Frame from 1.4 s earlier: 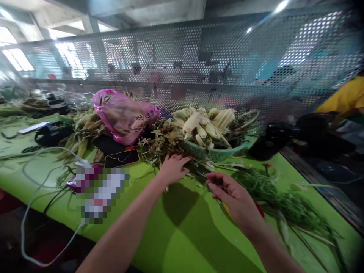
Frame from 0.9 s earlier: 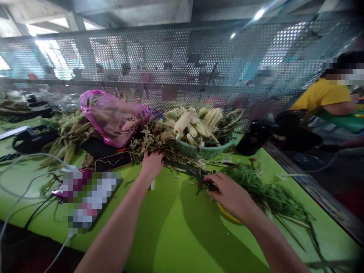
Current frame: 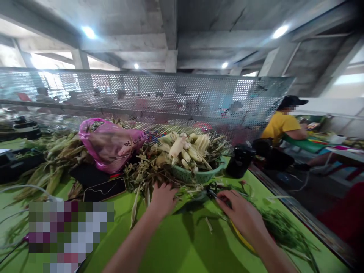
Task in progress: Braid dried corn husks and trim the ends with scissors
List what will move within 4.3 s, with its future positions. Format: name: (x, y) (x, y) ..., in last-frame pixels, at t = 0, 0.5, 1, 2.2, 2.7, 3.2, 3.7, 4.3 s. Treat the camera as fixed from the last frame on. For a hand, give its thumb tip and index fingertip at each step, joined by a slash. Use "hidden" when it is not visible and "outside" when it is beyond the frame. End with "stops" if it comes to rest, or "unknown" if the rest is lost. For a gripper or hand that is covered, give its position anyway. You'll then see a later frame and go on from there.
pale dried corn husk: (178, 146) (179, 146) (194, 145) hidden (187, 169) (187, 173) (189, 175) (192, 177)
left hand: (178, 197)/(179, 190) (172, 185)/(174, 183) (168, 178)/(171, 174) (184, 190)/(188, 187) (195, 188)/(195, 181) (193, 194)/(194, 190) (196, 191)/(195, 189) (194, 194)/(195, 192)
right hand: (219, 197)/(218, 198) (178, 162)/(171, 151) (199, 148)/(196, 143) unknown

